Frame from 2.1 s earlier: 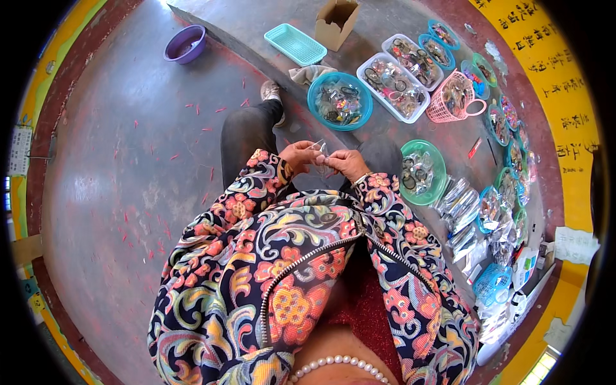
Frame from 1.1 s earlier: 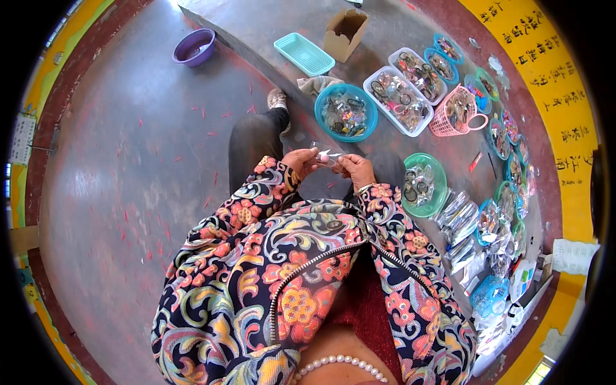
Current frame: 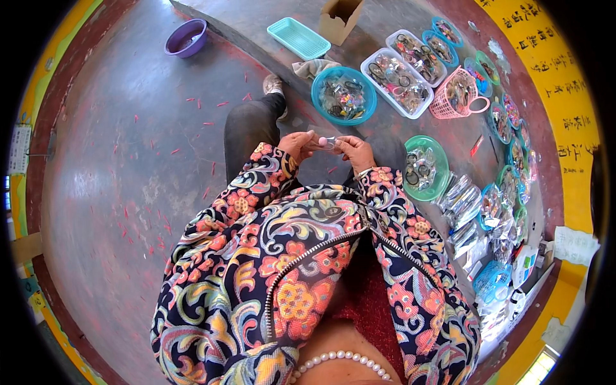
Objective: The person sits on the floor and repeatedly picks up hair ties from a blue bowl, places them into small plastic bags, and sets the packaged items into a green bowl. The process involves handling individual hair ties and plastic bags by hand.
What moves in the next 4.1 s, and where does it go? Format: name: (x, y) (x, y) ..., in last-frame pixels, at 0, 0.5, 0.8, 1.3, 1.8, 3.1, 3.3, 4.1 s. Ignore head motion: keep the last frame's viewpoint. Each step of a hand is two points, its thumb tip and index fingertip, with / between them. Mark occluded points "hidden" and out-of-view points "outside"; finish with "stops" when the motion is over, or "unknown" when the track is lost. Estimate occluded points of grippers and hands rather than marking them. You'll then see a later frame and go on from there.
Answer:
bagged hair tie with pink bead: (325, 142) (323, 144) (384, 118) (421, 170) (424, 167) hidden hidden hidden
bagged hair tie with multicolored charm: (352, 100) (352, 100) (352, 100) (352, 100) (352, 100) (351, 107) (348, 103) (335, 130)
left hand: (310, 132)/(318, 139) (309, 133)/(315, 141) (305, 129)/(311, 139) (307, 135)/(310, 143) (309, 137)/(312, 145) (324, 148)/(327, 158) (323, 150)/(325, 159) (315, 130)/(320, 140)
right hand: (338, 141)/(336, 142) (336, 145)/(333, 146) (401, 127)/(396, 125) (425, 175)/(420, 173) (404, 161)/(398, 160) (356, 104)/(355, 107) (357, 100)/(356, 105) (352, 129)/(352, 128)

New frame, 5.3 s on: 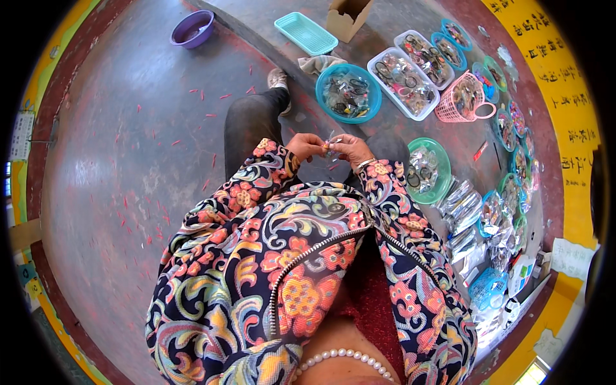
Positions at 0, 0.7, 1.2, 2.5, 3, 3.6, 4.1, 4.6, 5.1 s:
bagged hair tie with multicolored charm: (330, 146) (326, 141) (337, 130) (331, 152) (328, 149) (330, 148) (326, 136) stops
left hand: (325, 149)/(324, 150) (321, 135)/(324, 142) (321, 130)/(321, 136) (327, 155)/(325, 154) (325, 154)/(324, 144) (323, 148)/(323, 141) (321, 138)/(322, 138) (322, 142)/(325, 138) (318, 134)/(320, 132)
right hand: (332, 145)/(331, 144) (338, 138)/(342, 119) (339, 135)/(336, 133) (334, 141)/(332, 142) (331, 143)/(330, 144) (334, 142)/(332, 142) (335, 142)/(333, 141) (337, 137)/(337, 135) (343, 141)/(342, 125)

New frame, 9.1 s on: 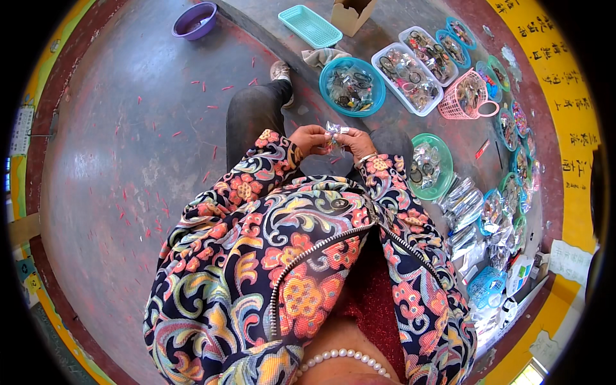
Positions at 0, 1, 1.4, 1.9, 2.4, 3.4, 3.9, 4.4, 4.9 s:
bagged hair tie with multicolored charm: (334, 137) (324, 132) (399, 118) (425, 177) (417, 171) hidden hidden hidden hidden
bagged dark hair tie with yellow-green beads: hidden hidden hidden hidden hidden (347, 102) (353, 100) (332, 133) (335, 136)
left hand: (328, 135)/(329, 138) (321, 126)/(324, 132) (318, 122)/(321, 131) (318, 129)/(320, 136) (320, 132)/(321, 140) (329, 141)/(330, 149) stops
right hand: (337, 136)/(335, 135) (337, 133)/(334, 135) (408, 126)/(405, 124) (432, 177)/(432, 174) (431, 144)/(429, 141) (355, 106)/(349, 101) (365, 96)/(362, 90) (345, 136)/(346, 128) (344, 133)/(344, 132)

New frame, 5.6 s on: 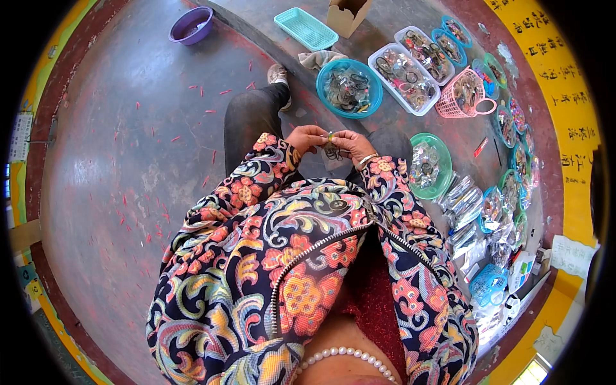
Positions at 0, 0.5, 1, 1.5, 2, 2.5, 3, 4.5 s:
bagged dark hair tie with yellow-green beads: (334, 149) (327, 145) (330, 151) (330, 153) (326, 154) (320, 137) (316, 136) hidden
left hand: (325, 137)/(326, 135) (327, 141)/(326, 140) (327, 146)/(326, 145) (329, 147)/(330, 145) (331, 149)/(330, 148) (321, 131)/(320, 132) (319, 133)/(320, 132) (315, 131)/(317, 136)
right hand: (335, 138)/(333, 137) (338, 137)/(336, 136) (334, 139)/(334, 138) (336, 138)/(338, 138) (335, 138)/(335, 137) (329, 143)/(329, 144) (327, 144)/(327, 147) (439, 185)/(439, 181)

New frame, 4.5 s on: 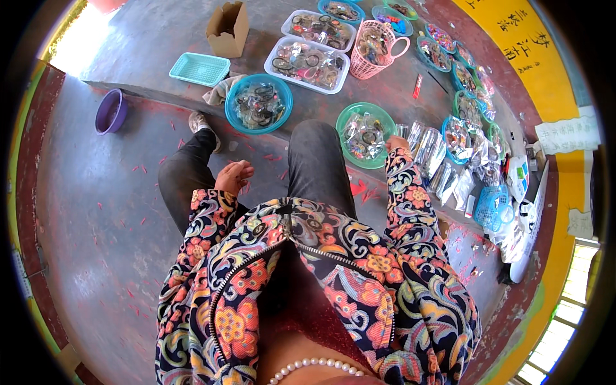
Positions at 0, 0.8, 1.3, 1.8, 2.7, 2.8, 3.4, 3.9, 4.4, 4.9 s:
bagged black hair tie with blue charm: hidden hidden hidden (268, 119) (265, 113) (262, 110) (267, 163) (267, 170) (267, 165) (267, 172)
left hand: (241, 162)/(247, 164) (253, 164)/(258, 167) (258, 169)/(263, 172) (259, 171)/(264, 174) (257, 167)/(261, 170) (255, 165)/(260, 168) (254, 162)/(260, 164) (262, 171)/(262, 173) (262, 170)/(264, 171) (261, 169)/(262, 166)
right hand: (390, 145)/(389, 141) (274, 109)/(273, 105) (275, 94)/(278, 94) (271, 95)/(273, 98) (269, 98)/(270, 100) (270, 97)/(270, 99) (276, 154)/(275, 154) (261, 159)/(261, 161) (264, 153)/(263, 153) (260, 159)/(259, 159)

